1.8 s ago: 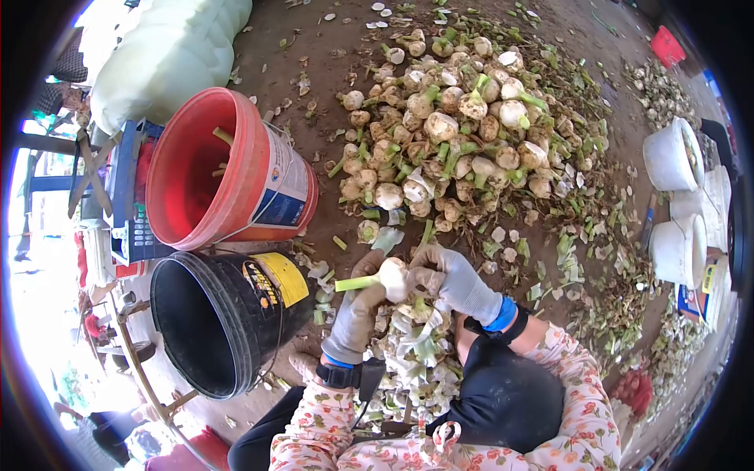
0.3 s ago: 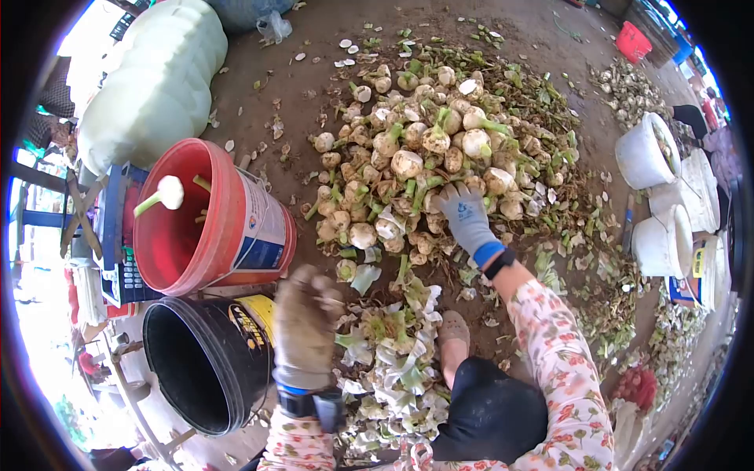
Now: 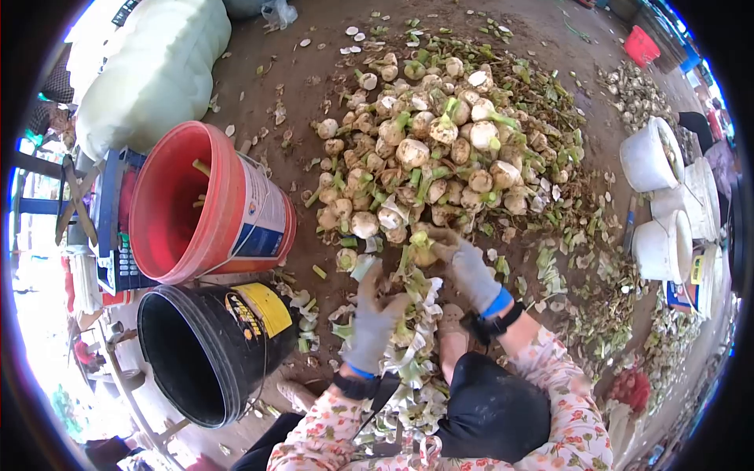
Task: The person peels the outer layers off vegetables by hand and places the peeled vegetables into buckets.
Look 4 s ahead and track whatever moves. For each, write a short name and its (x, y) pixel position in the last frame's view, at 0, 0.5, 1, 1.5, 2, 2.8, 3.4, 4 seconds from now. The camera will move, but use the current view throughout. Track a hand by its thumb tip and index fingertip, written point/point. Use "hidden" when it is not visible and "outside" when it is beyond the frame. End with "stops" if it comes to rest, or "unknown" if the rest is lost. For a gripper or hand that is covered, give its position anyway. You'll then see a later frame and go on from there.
garlic bulb: (422, 248) (398, 297) (391, 303) (378, 289) (349, 313) (192, 351) hidden hidden
left hand: (401, 293)/(381, 267) (418, 315)/(391, 276) (385, 314)/(395, 290) (387, 299)/(370, 273) (324, 296)/(367, 298) (271, 309)/(289, 288) (405, 316)/(387, 283) (362, 295)/(389, 289)
right hand: (433, 244)/(425, 235) (404, 287)/(397, 272) (409, 297)/(400, 286) (411, 291)/(406, 288) (421, 329)/(400, 326) (453, 240)/(448, 228) (396, 293)/(394, 271) (407, 305)/(397, 296)

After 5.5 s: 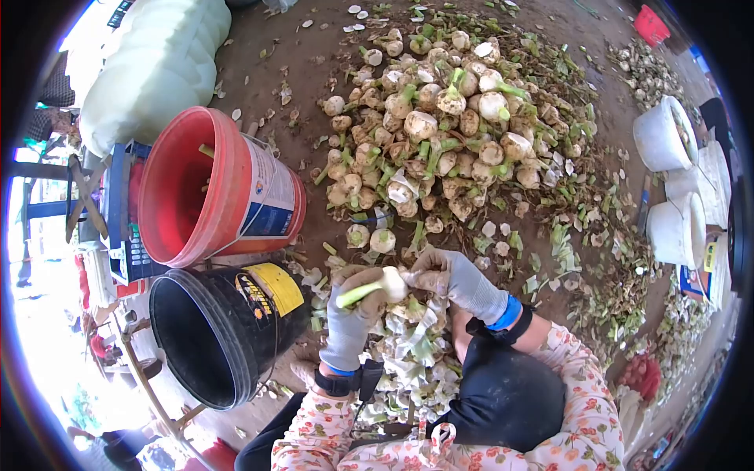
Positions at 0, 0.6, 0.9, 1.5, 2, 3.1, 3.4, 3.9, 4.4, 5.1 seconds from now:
garlic bulb with long stalk: (391, 284) (347, 282) (369, 286) hidden hidden hidden hidden hidden hidden hidden
garlic bulb: (382, 240) (382, 240) (382, 240) (381, 243) (374, 281) (370, 283) (360, 294) (323, 281) (199, 195) hidden
garlic bulb: (434, 223) (434, 223) (434, 223) (434, 223) (434, 223) (434, 223) (434, 223) hidden hidden (398, 283)
left hand: (384, 293)/(377, 271) (325, 282)/(340, 272) (347, 291)/(357, 282) (356, 296)/(356, 279) (388, 297)/(359, 266) (388, 291)/(350, 261) (341, 288)/(366, 277) (338, 283)/(331, 268) (344, 261)/(359, 254) (411, 292)/(392, 262)
right hand: (413, 277)/(414, 278) (416, 296)/(403, 255) (397, 255)/(396, 244) (392, 244)/(380, 229) (376, 270)/(376, 258) (389, 319)/(385, 315) (409, 303)/(399, 302) (441, 310)/(438, 303) (437, 231)/(426, 214) (401, 268)/(401, 263)

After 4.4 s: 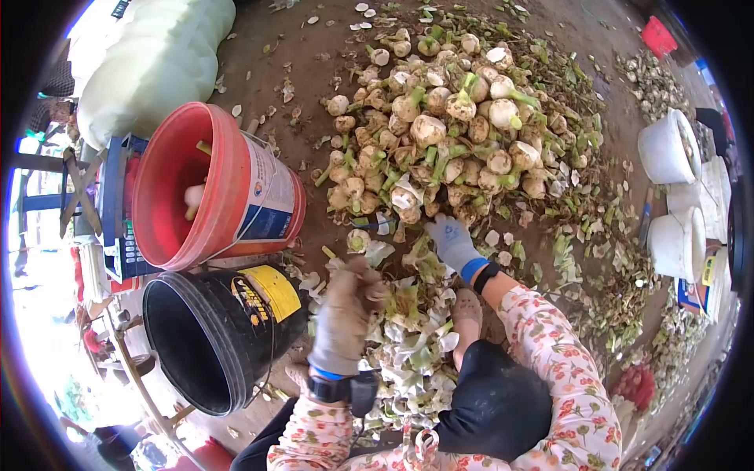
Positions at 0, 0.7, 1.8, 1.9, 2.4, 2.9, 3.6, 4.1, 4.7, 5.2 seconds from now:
garlic bulb: hidden (400, 295) (386, 292) (385, 293) (340, 311) (187, 346) hidden hidden hidden hidden
garlic bulb: (358, 240) (358, 240) (358, 240) (358, 240) (358, 240) (358, 240) (354, 294) (364, 302) (374, 282) (363, 306)
left hand: (347, 273)/(362, 264) (415, 305)/(396, 273) (390, 301)/(385, 279) (387, 301)/(385, 277) (361, 301)/(372, 288) (178, 355)/(191, 317) (361, 307)/(337, 278) (338, 296)/(362, 281) (363, 291)/(357, 273) (335, 295)/(367, 286)
right hand: (440, 239)/(429, 221) (405, 280)/(405, 274) (417, 298)/(416, 292) (420, 299)/(414, 296) (414, 319)/(411, 313) (427, 310)/(425, 299) (354, 275)/(356, 265) (381, 291)/(373, 279) (400, 283)/(396, 275) (402, 323)/(382, 311)

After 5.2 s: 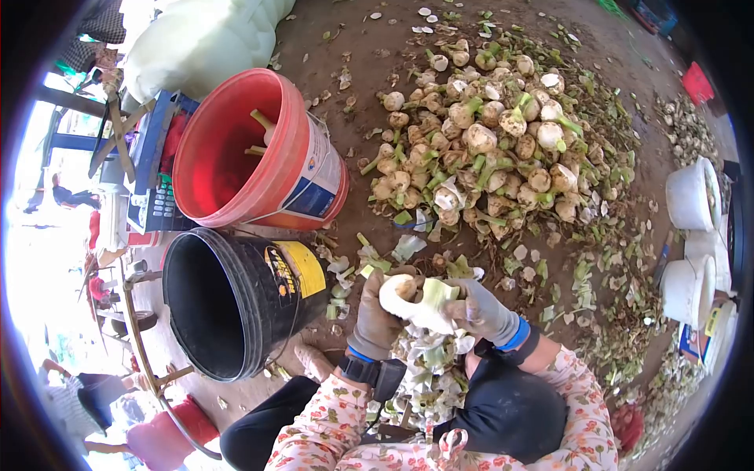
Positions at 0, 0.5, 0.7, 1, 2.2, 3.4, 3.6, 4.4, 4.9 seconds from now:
garlic bulb: (398, 292) (379, 283) (398, 291) (392, 282) hidden hidden hidden hidden hidden
garlic bulb: hidden hidden hidden hidden (469, 253) (440, 275) (433, 278) (418, 287) (390, 273)
left hand: (378, 275)/(408, 272) (357, 264)/(389, 268) (377, 267)/(402, 271) (398, 281)/(396, 270) (455, 285)/(442, 258) (431, 273)/(428, 257) (444, 282)/(436, 260) (403, 269)/(427, 263) (363, 258)/(391, 254)
right hand: (441, 310)/(420, 297) (443, 340)/(427, 314) (432, 310)/(428, 279) (427, 340)/(420, 336) (495, 253)/(495, 242) (473, 271)/(464, 265) (464, 287)/(454, 280) (457, 291)/(452, 284) (482, 313)/(470, 284)

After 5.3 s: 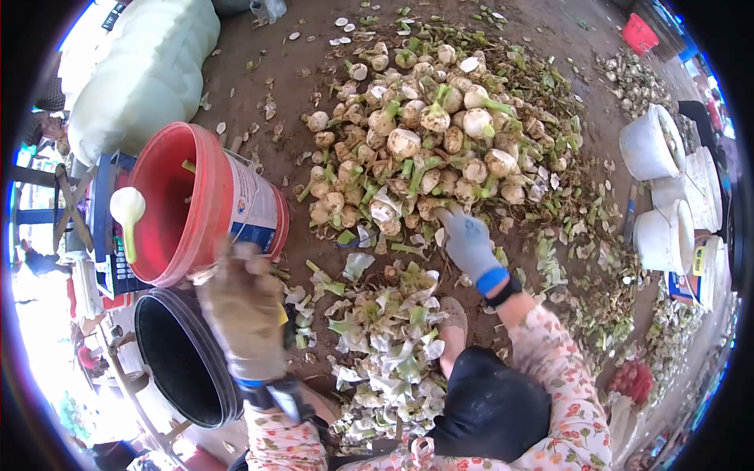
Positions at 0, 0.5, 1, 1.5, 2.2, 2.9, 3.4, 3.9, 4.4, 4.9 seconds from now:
garlic bulb: hidden (457, 287) (438, 292) (413, 299) (398, 309) (390, 290) (383, 294) (348, 294) (132, 211) hidden
garlic bulb: hidden hidden hidden hidden hidden hidden hidden hidden (474, 244) (421, 259)
left hand: (211, 264)/(236, 241) (405, 300)/(389, 270) (401, 311)/(399, 296) (430, 314)/(404, 274) (394, 313)/(392, 289) (383, 297)/(377, 278) (387, 309)/(378, 278) (331, 285)/(363, 279) (173, 254)/(209, 219) (416, 277)/(405, 255)
right hand: (449, 231)/(444, 220) (450, 241)/(450, 237) (487, 313)/(487, 283) (440, 295)/(423, 285) (414, 300)/(409, 288) (421, 290)/(418, 285) (419, 307)/(414, 305) (447, 322)/(425, 297) (468, 245)/(471, 225) (433, 268)/(432, 240)

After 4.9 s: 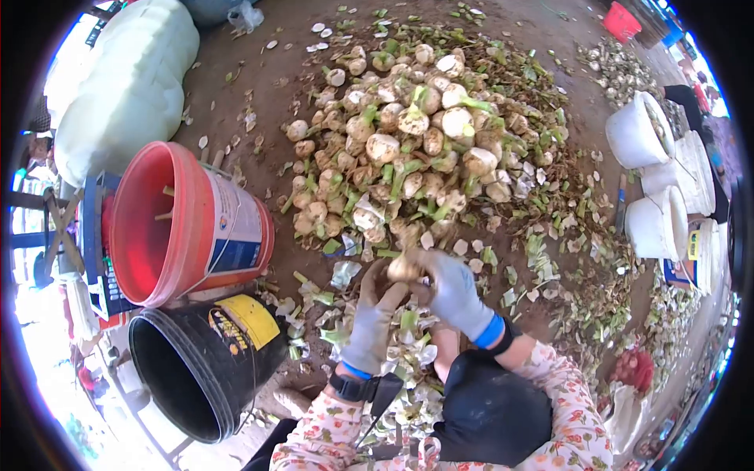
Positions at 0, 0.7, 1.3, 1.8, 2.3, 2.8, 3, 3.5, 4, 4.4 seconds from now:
garlic bulb: (404, 267) (399, 301) (391, 295) (393, 307) (398, 325) (377, 303) (357, 302) (389, 307) (394, 322) (384, 317)
small garlic bulb: hidden (517, 254) (517, 254) (517, 254) (517, 254) (517, 254) (517, 254) (424, 280) (413, 302) (410, 303)
left hand: (399, 286)/(388, 263) (407, 321)/(391, 284) (375, 298)/(391, 288) (399, 312)/(392, 291) (387, 317)/(393, 303) (352, 301)/(367, 292) (336, 298)/(350, 290) (407, 307)/(398, 290) (412, 316)/(396, 287) (413, 320)/(399, 296)
right hand: (417, 276)/(413, 247) (408, 293)/(403, 282) (413, 294)/(412, 279) (421, 310)/(417, 298) (421, 311)/(418, 308) (467, 283)/(449, 262) (462, 308)/(462, 292) (422, 301)/(413, 278) (407, 300)/(401, 290) (414, 305)/(406, 295)

